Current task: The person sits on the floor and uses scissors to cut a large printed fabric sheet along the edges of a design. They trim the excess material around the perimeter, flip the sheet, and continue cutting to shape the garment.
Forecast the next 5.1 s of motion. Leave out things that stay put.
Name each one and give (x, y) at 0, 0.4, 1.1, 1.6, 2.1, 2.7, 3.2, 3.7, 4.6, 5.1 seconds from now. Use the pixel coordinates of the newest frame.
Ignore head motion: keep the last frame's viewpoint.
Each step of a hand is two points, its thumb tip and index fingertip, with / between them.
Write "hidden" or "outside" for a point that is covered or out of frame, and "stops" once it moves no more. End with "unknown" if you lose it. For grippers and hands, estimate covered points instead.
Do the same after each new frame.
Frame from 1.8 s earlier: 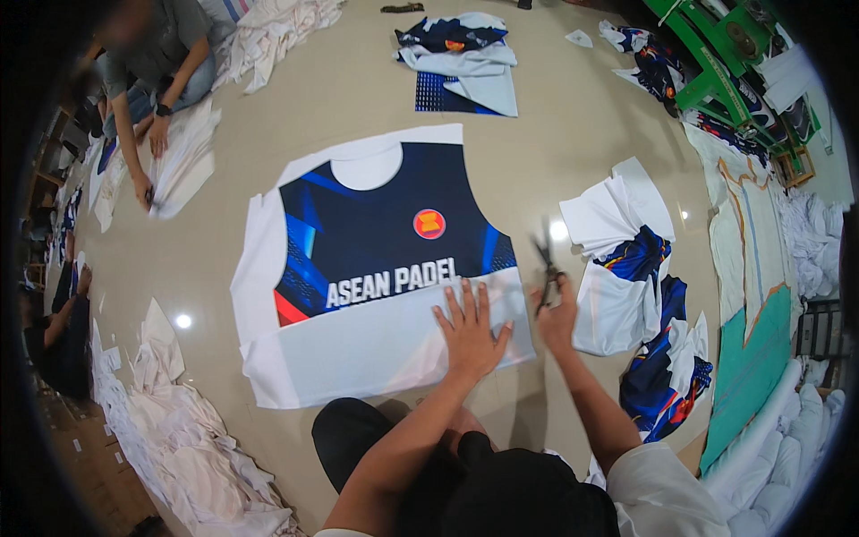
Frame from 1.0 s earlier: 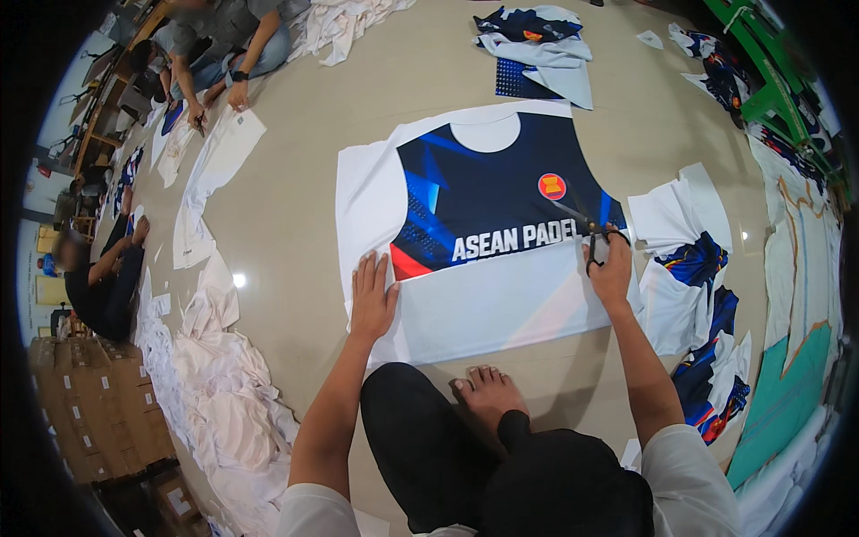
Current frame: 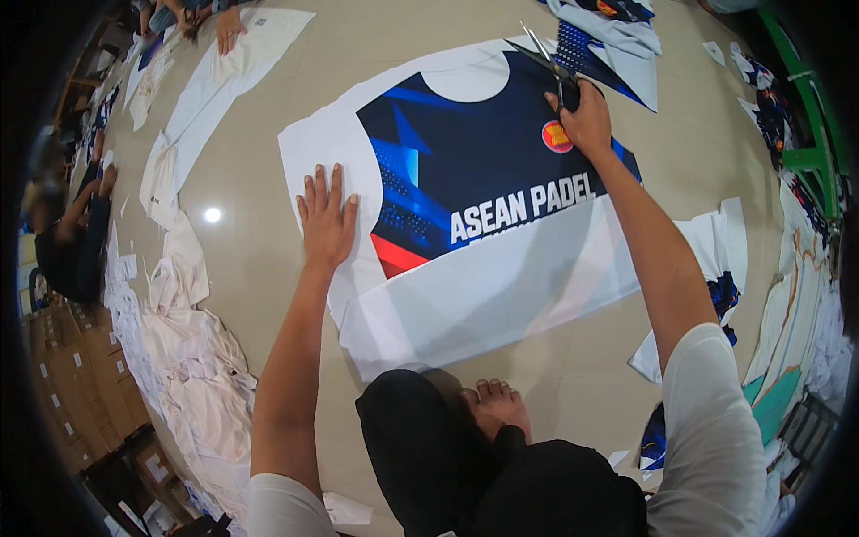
black scissors: (557, 71) (567, 61) (449, 251) (447, 207) (418, 230) (417, 220) (419, 217) (413, 246) (490, 245) (479, 389)
navy printed jersey panel: (490, 201) (500, 187) (500, 180) (500, 177) (499, 178) (501, 176) (501, 176) (499, 177) (504, 175) (506, 175)
left hand: (356, 197)/(338, 165) (361, 205)/(347, 180) (386, 270)/(381, 267) (390, 269)/(386, 265) (390, 265)/(383, 263) (389, 261)/(383, 260) (392, 256)/(385, 256) (410, 277)/(398, 264) (405, 291)/(388, 269) unknown
right hand: (550, 94)/(579, 84) (555, 83)/(584, 69) (452, 280)/(474, 261) (473, 232)/(479, 213) (454, 245)/(451, 229) (450, 233)/(450, 221) (453, 229)/(454, 219) (444, 259)/(445, 241) (480, 281)/(500, 271) (477, 412)/(483, 416)

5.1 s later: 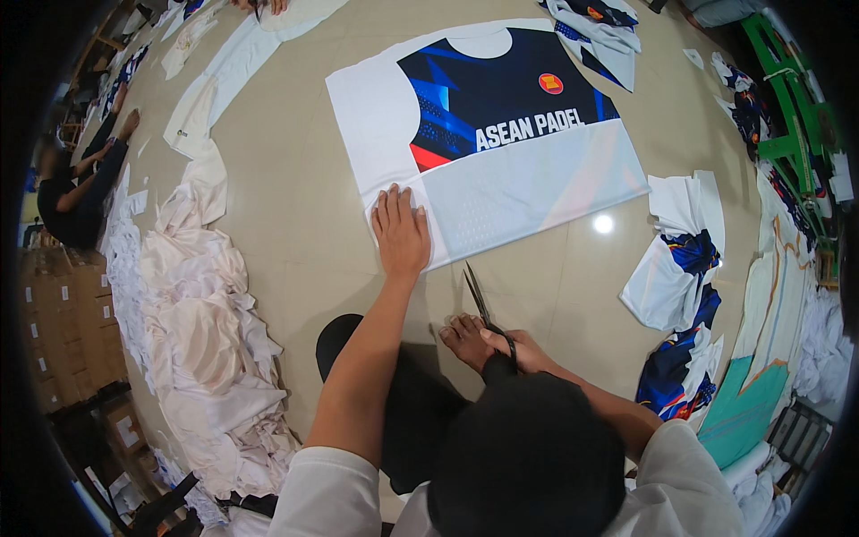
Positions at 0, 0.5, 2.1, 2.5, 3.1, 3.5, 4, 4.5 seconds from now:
black scissors: (483, 311) (479, 304) (468, 299) (468, 300) (462, 280) (462, 279) (459, 272) (454, 262)
right hand: (483, 331)/(485, 346) (473, 323)/(483, 341) (462, 321)/(470, 339) (463, 324)/(469, 340) (458, 305)/(466, 321) (456, 304)/(465, 318) (455, 297)/(464, 312) (449, 286)/(459, 300)

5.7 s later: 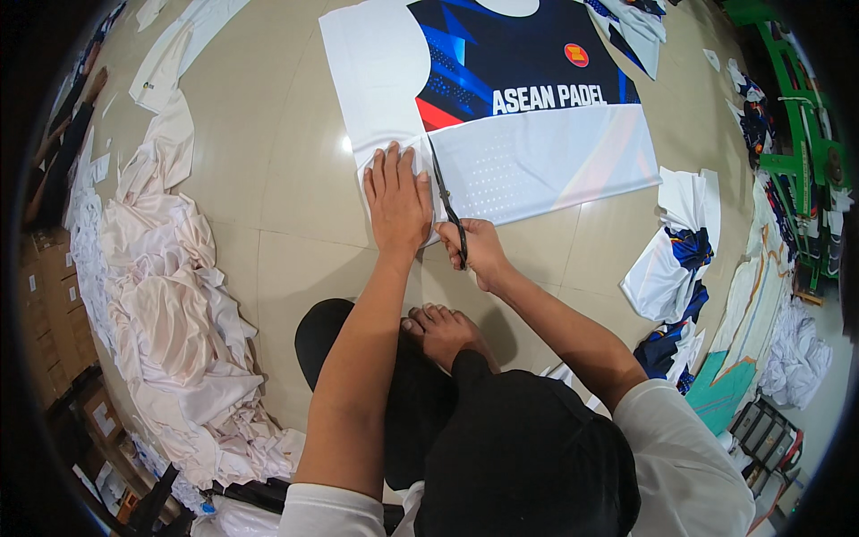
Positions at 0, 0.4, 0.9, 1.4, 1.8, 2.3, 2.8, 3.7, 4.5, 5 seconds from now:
black scissors: (446, 199) (445, 198) (442, 188) (442, 183) (439, 169) (436, 159) (436, 157) (547, 160) (658, 133) (506, 265)
navy printed jersey panel: (529, 90) (529, 90) (529, 90) (529, 90) (529, 90) (529, 90) (529, 90) (529, 90) (566, 132) (562, 130)
right hand: (438, 228)/(449, 243) (438, 226)/(447, 241) (433, 209)/(443, 224) (432, 202)/(442, 218) (430, 189)/(442, 205) (427, 179)/(437, 195) (424, 175)/(438, 189) (527, 168)/(544, 181) (640, 148)/(663, 152) (498, 283)/(498, 302)

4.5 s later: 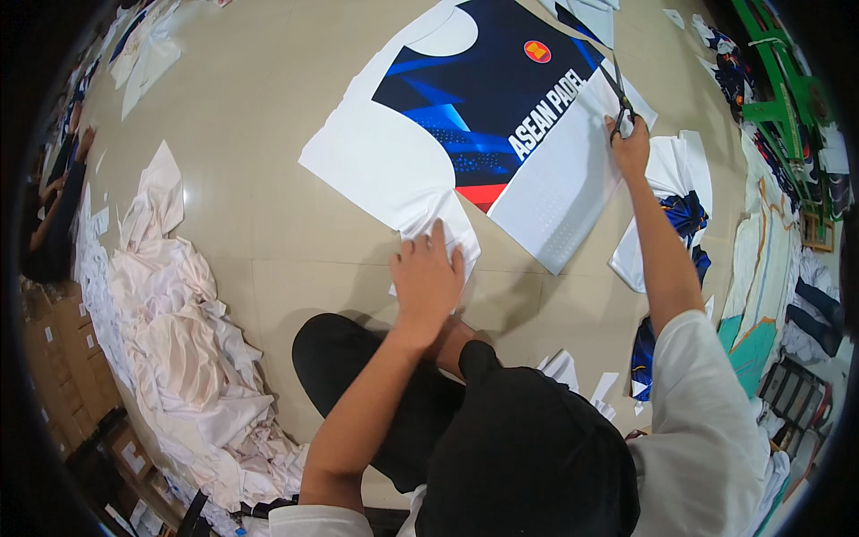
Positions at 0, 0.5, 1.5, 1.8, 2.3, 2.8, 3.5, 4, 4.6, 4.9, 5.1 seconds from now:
black scissors: (621, 99) (484, 260) (454, 235) (453, 233) (454, 234) (459, 235) (467, 230) (469, 214) (478, 212) (480, 211) (479, 203)
left hand: (459, 257)/(433, 223) (432, 234)/(398, 187) unknown
right hand: (605, 119)/(631, 118) (478, 279)/(483, 298) (441, 248)/(443, 269) (440, 245)/(442, 267) (441, 248)/(444, 266) (447, 253)/(453, 268) (458, 252)/(467, 267) (462, 233)/(469, 246) (474, 234)/(484, 245) (480, 235)/(491, 242) (480, 224)/(491, 234)

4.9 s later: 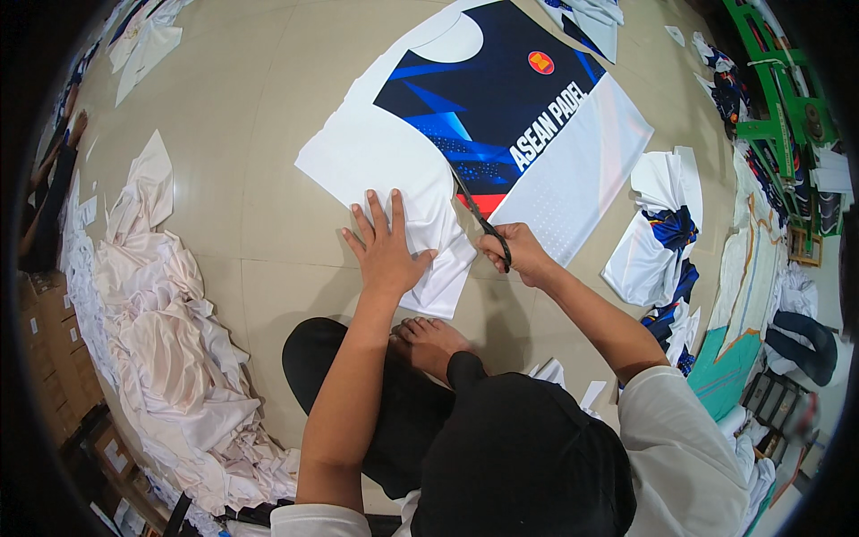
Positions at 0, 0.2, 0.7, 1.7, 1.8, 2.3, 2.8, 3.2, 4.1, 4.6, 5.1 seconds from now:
black scissors: (481, 219) (479, 212) (473, 192) (471, 174) (471, 174) (470, 168) (459, 154) (449, 145) (424, 128) (415, 120) (390, 108)
right hand: (479, 243)/(489, 251) (480, 232)/(490, 243) (476, 214)/(487, 226) (473, 192)/(490, 202) (474, 192)/(492, 201) (474, 189)/(493, 197) (462, 171)/(480, 178) (459, 164)/(479, 171) (435, 146)/(455, 152) (428, 140)/(448, 144) (398, 125)/(421, 129)

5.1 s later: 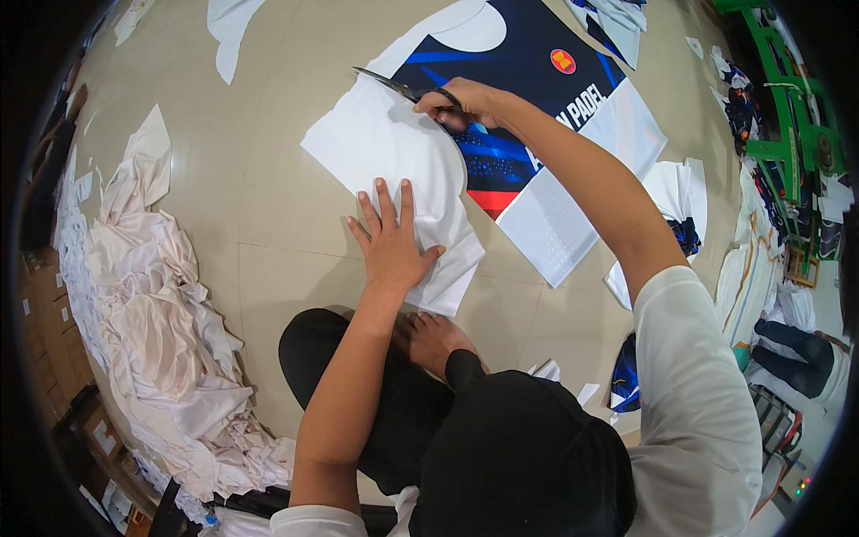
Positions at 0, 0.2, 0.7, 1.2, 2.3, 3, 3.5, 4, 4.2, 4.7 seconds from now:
black scissors: (408, 93) (407, 91) (519, 264) (598, 409) (585, 356) (629, 372) stops
navy printed jersey panel: (544, 105) (544, 105) (544, 105) (534, 111) (486, 114) (573, 130) (626, 169) (660, 248) (686, 269) (569, 5)
white fabric offcut: (395, 161) (395, 161) (507, 297) (573, 390) (652, 414) stops
left hand: (436, 252)/(404, 182) (430, 243)/(407, 185) (502, 271)/(501, 269) (538, 263)/(546, 211) (455, 149)/(455, 130) (563, 277)/(565, 255) (525, 279)/(549, 262) (546, 256)/(565, 235) (452, 219)/(468, 203) unknown
right hand: (413, 111)/(437, 117) (403, 114)/(429, 120) (490, 305)/(496, 278) (593, 410)/(614, 410) (562, 375)/(577, 375) (562, 301)/(585, 262) (577, 335)/(578, 291) (707, 358)/(714, 322) (786, 283)/(786, 251) (761, 140)/(769, 119)

